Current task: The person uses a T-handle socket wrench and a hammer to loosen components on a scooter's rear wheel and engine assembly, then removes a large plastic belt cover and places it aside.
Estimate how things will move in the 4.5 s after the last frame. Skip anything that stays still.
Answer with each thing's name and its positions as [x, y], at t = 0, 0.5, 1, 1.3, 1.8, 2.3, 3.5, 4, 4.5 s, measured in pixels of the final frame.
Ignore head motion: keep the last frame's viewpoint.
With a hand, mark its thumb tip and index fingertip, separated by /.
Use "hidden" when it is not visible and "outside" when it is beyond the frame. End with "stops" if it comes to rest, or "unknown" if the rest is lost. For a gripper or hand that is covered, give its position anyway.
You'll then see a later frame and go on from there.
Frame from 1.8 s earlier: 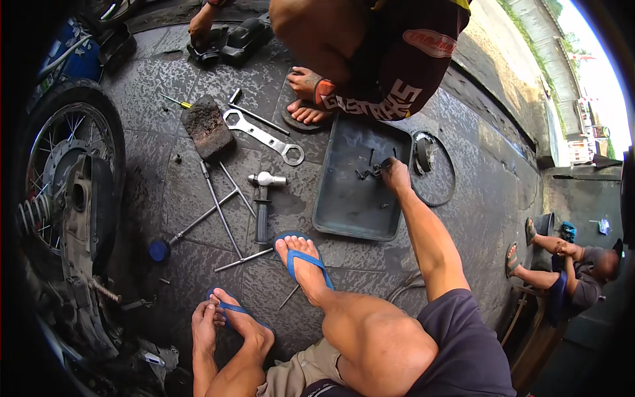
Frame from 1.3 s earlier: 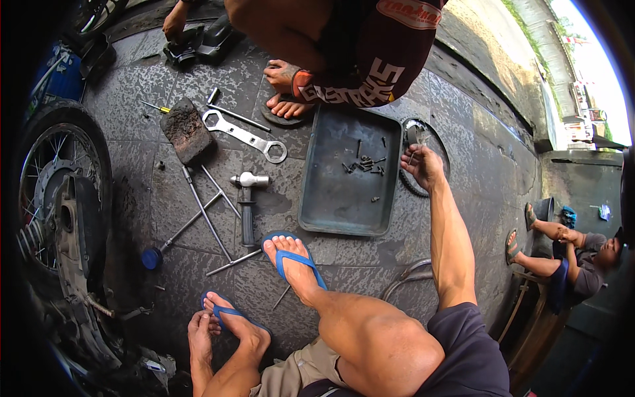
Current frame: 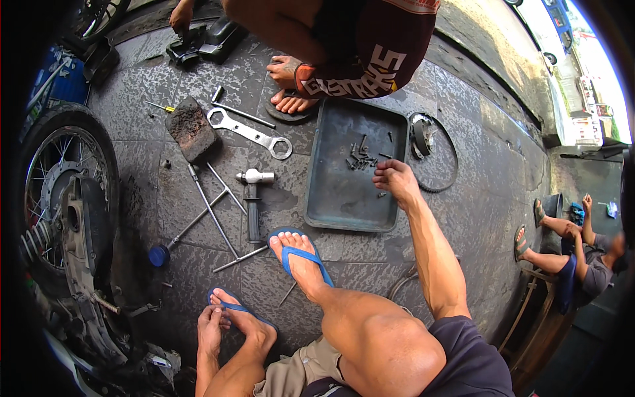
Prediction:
long steel T-handle socket wrench: hidden hidden hidden hidden hidden hidden [233, 395] outside outside
small dark bolts: [385, 157] [313, 211] [224, 276] [221, 291] [216, 312] [207, 320] hidden hidden hidden
left hand: [217, 308]/[224, 308] [202, 271]/[219, 270] [213, 272]/[221, 274] [222, 328]/[228, 333] [221, 314]/[228, 320] [212, 320]/[217, 325] [258, 366]/[262, 364] [234, 381]/[240, 381] outside
right hand: [385, 169]/[377, 166] [221, 283]/[223, 275] [230, 283]/[230, 273] [256, 278]/[263, 269] [239, 255]/[251, 247] [227, 245]/[235, 237] [227, 210]/[223, 196] [297, 179]/[293, 164] [271, 290]/[272, 272]

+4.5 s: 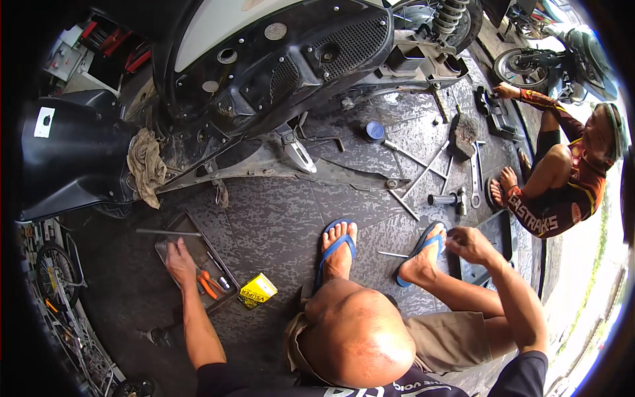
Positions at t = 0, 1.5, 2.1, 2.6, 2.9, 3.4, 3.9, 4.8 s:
long steel T-handle socket wrench: [171, 233] [398, 151] [397, 153] [400, 156] [398, 157] [411, 157] [402, 156] [409, 153]
left hand: [180, 239]/[178, 245] [355, 80]/[364, 84] [359, 89]/[364, 100] [369, 93]/[372, 108] [369, 93]/[371, 109] [427, 166]/[429, 182] [419, 156]/[419, 174] [436, 176]/[434, 190]
right hand: [448, 243]/[450, 238] [418, 185]/[418, 184] [418, 184]/[403, 188] [414, 189]/[411, 186] [410, 190]/[403, 190] [442, 185]/[423, 198] [424, 239]/[418, 223] [436, 208]/[419, 222]

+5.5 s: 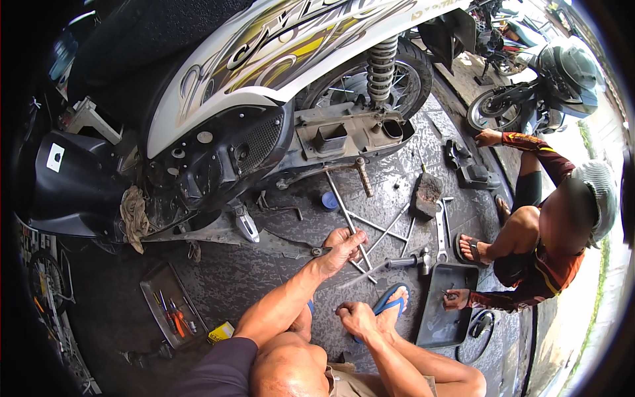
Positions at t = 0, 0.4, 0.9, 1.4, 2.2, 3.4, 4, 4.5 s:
long steel T-handle socket wrench: [349, 223] [349, 222] [346, 221] [344, 222] [347, 220] [316, 239] [296, 241] [286, 241]
left hand: [363, 231]/[363, 242] [362, 225]/[365, 239] [355, 224]/[359, 239] [341, 221]/[353, 230] [367, 310]/[368, 296] [281, 189]/[288, 185] [255, 180]/[257, 175] [249, 176]/[252, 176]
right hand: [345, 311]/[340, 312] [359, 294]/[363, 287] [395, 253]/[365, 266] [341, 262]/[361, 243] [358, 259]/[361, 262] [343, 283]/[345, 285] [315, 273]/[319, 271] [306, 272]/[309, 273]

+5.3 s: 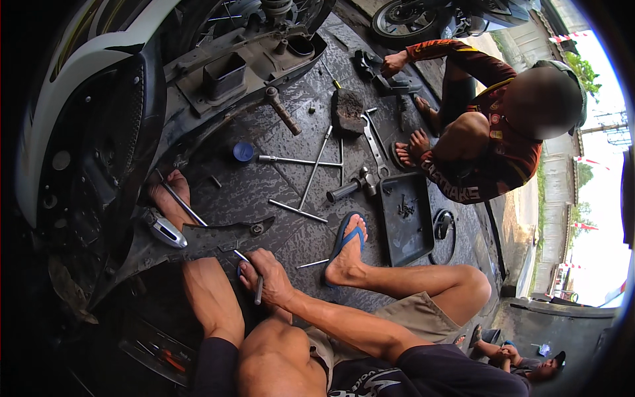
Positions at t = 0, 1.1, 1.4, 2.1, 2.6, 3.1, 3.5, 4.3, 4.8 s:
long steel T-handle socket wrench: [206, 226] [222, 245] [208, 236] [219, 235] [224, 240] [223, 240] [228, 233] [200, 214] [182, 223]
left hand: [148, 169]/[155, 160] [212, 235]/[220, 244] [204, 228]/[204, 237] [237, 243]/[241, 252] [222, 235]/[219, 237] [212, 228]/[212, 231] [240, 239]/[246, 245] [218, 253]/[216, 261] [339, 259]/[306, 248]
right hand: [244, 265]/[246, 258] [247, 297]/[241, 283] [252, 284]/[252, 268] [243, 274]/[237, 264] [265, 254]/[250, 252] [259, 278]/[252, 259] [257, 265]/[250, 248] [229, 249]/[228, 249] [218, 259]/[217, 259]

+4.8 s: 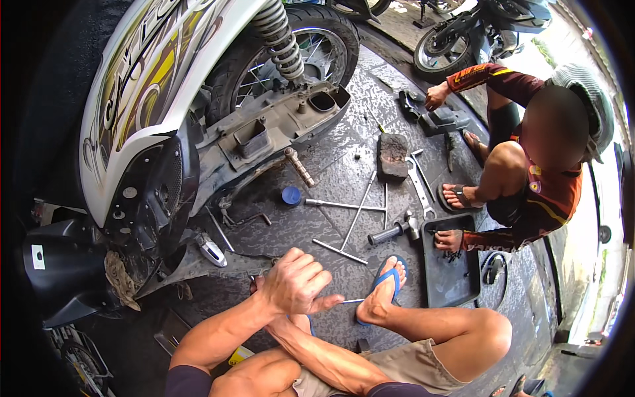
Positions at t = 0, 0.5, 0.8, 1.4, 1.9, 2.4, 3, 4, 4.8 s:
long steel T-handle socket wrench: [232, 249] [295, 251] [321, 262] stops
single dark bolt: hidden hidden hidden hidden [424, 239] [335, 104] [326, 100] hidden hidden
left hand: [346, 297]/[319, 284] [326, 291]/[318, 291] [335, 291]/[324, 289] [336, 148]/[334, 138] [344, 126]/[351, 98] [344, 118]/[340, 104] [339, 118]/[340, 101] [342, 113]/[339, 100] [343, 113]/[338, 101]
right hand: [257, 283]/[258, 283] [322, 284]/[329, 286] [388, 280]/[388, 276] [459, 253]/[461, 244] [427, 244]/[427, 243] [340, 108]/[334, 103] [336, 106]/[327, 103] [324, 96]/[317, 103] [325, 93]/[313, 103]

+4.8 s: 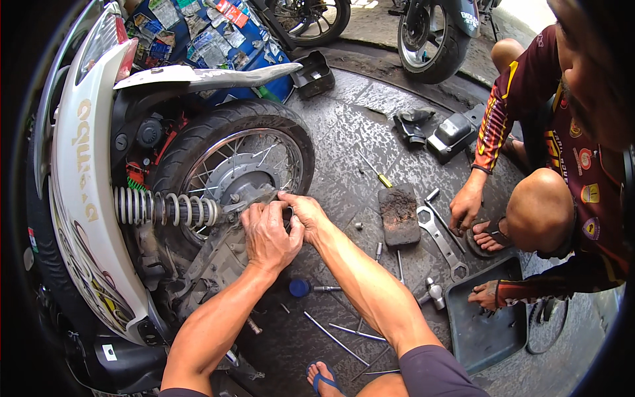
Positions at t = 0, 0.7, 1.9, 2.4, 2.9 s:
dirty beige rag: [178, 362] [178, 362] [178, 362] [194, 396] hidden
left hand: [294, 219]/[284, 207] [297, 218]/[287, 202] [190, 368]/[183, 375] [189, 392]/[205, 395] outside
right hand: [282, 187]/[275, 202] [322, 248]/[318, 255] [377, 286]/[379, 273] [227, 350]/[236, 357] unknown

